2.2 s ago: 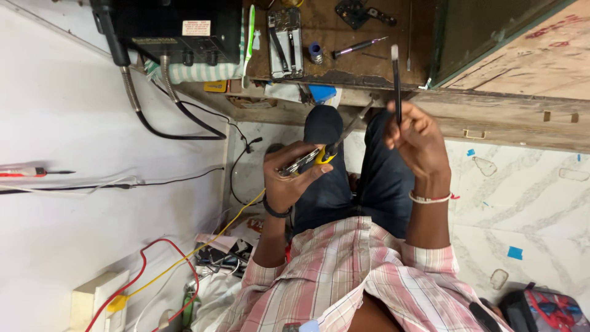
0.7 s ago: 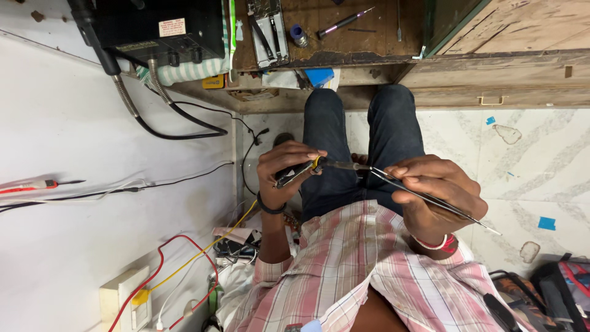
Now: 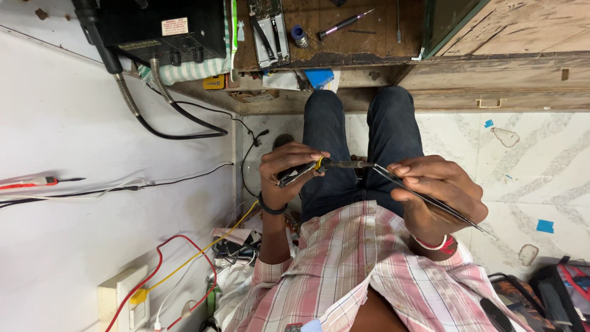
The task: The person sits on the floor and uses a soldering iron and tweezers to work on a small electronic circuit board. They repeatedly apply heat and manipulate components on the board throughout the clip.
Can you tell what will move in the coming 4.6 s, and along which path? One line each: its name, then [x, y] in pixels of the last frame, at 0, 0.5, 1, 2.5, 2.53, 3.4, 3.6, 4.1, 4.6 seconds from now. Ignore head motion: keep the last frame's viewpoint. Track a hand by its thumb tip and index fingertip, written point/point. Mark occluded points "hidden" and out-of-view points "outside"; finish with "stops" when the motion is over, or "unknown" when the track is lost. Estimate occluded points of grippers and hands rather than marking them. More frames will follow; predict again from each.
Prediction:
yellow-handled soldering iron: [324, 163] [325, 163] [332, 167] [337, 166] [337, 166] [332, 159] [337, 167] [343, 172] [343, 173]
small phone circuit board: [297, 174] [298, 171] [305, 175] [308, 173] [308, 173] [303, 166] [308, 170] [313, 174] [312, 175]
black metal tweezers: [431, 200] [444, 182] [447, 187] [452, 186] [452, 186] [440, 178] [464, 176] stops
left hand: [325, 173]/[319, 156] [327, 171]/[322, 154] [332, 176]/[329, 158] [337, 177]/[333, 159] [337, 177]/[333, 159] [333, 168]/[328, 150] [336, 177]/[333, 157] [340, 182]/[339, 164] [340, 183]/[339, 165]
right hand: [392, 187]/[411, 176] [408, 186]/[412, 175] [408, 185]/[417, 169] [414, 183]/[423, 166] [414, 182]/[422, 166] [417, 185]/[417, 179] [429, 177]/[434, 163] [426, 183]/[427, 169] [425, 182]/[426, 168]

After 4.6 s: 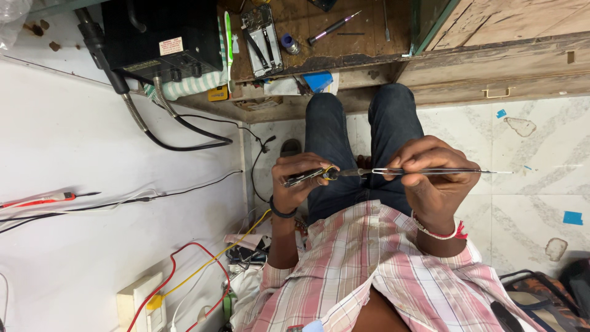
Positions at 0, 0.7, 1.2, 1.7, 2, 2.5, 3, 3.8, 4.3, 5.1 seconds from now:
black metal tweezers: [441, 172] [442, 168] [448, 165] [439, 169] [439, 170] [440, 170] [442, 171] [455, 169] [443, 170] [461, 167]
right hand: [406, 177]/[408, 164] [411, 175]/[411, 162] [409, 165]/[413, 155] [410, 178]/[407, 165] [410, 179]/[406, 166] [412, 180]/[409, 166] [413, 180]/[410, 166] [425, 176]/[424, 160] [410, 179]/[410, 165] [429, 169]/[427, 159]

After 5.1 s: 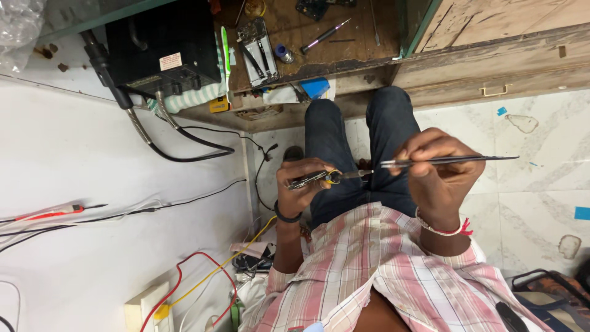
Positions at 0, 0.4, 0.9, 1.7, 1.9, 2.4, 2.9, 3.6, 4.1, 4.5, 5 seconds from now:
black metal tweezers: [447, 160] [440, 163] [440, 160] [440, 158] [440, 162] [443, 162] [435, 162] [436, 162] [436, 178] [441, 164] [438, 171]
right hand: [416, 164]/[414, 155] [409, 172]/[407, 160] [410, 171]/[407, 159] [413, 170]/[407, 158] [406, 169]/[408, 161] [406, 164]/[410, 155] [403, 170]/[402, 161] [404, 171]/[402, 160] [390, 156]/[411, 159] [408, 168]/[412, 160] [399, 173]/[406, 163]

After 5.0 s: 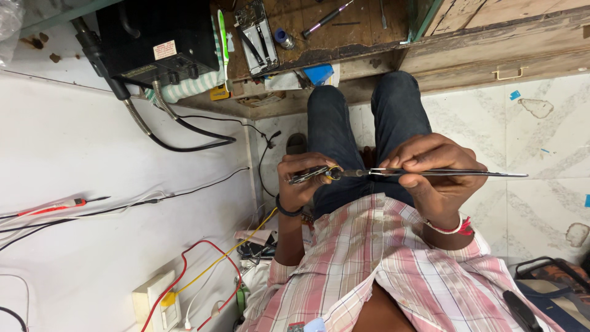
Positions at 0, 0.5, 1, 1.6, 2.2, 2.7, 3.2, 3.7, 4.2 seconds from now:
black metal tweezers: [445, 172] [447, 162] [446, 164] [445, 187] [449, 171] [446, 170] [447, 168] [448, 167] [461, 162]
right hand: [403, 174]/[411, 163] [414, 170]/[412, 158] [412, 172]/[411, 159] [393, 165]/[408, 163] [406, 173]/[417, 163] [403, 173]/[412, 162] [410, 173]/[413, 160] [404, 168]/[412, 159] [416, 161]/[426, 152]

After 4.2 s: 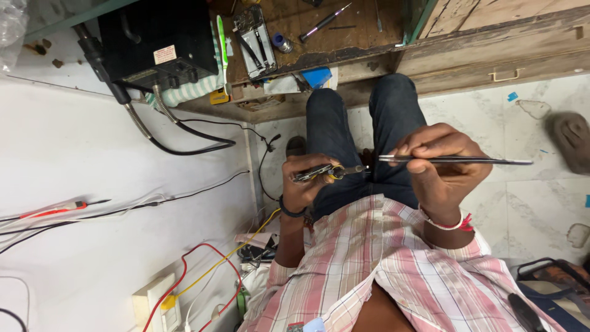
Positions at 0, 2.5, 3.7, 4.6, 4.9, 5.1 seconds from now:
yellow-handled soldering iron: [338, 172] [263, 194] [295, 180] [332, 165] [330, 164] [328, 161]
small phone circuit board: [312, 172] [243, 197] [270, 183] [306, 167] [301, 168] [299, 166]
black metal tweezers: [454, 160] hidden outside [420, 142] [405, 143] [413, 140]
left hand: [339, 178]/[336, 162] [259, 202]/[257, 189] [292, 191]/[289, 174] [327, 176]/[327, 160] [325, 176]/[323, 156] [323, 174]/[321, 155]

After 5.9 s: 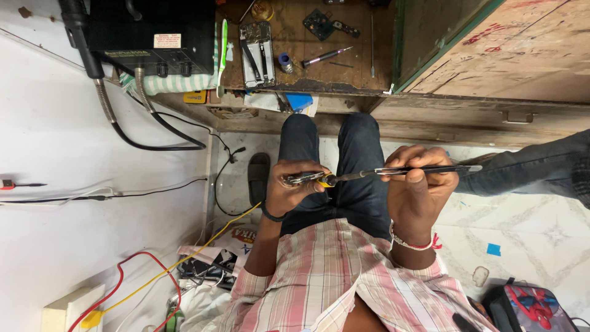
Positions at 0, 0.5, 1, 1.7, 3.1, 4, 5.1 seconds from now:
yellow-handled soldering iron: [331, 180] [330, 181] [332, 183] [327, 185] [326, 188] [326, 189] [314, 186]
small phone circuit board: [303, 178] [303, 179] [304, 180] [299, 182] [299, 185] [299, 186] [291, 185]
black metal tweezers: [428, 170] [429, 171] [430, 176] [419, 175] [418, 187] [417, 179] [371, 100]
left hand: [325, 190]/[327, 171] [324, 192]/[326, 172] [325, 193]/[327, 173] [320, 194]/[321, 177] [319, 197]/[321, 179] [321, 198]/[323, 181] [313, 194]/[313, 179]
right hand: [415, 174]/[415, 163] [411, 173]/[414, 166] [411, 179]/[413, 170] [407, 183]/[403, 173] [394, 186]/[402, 179] [405, 182]/[404, 177] [376, 121]/[387, 113]

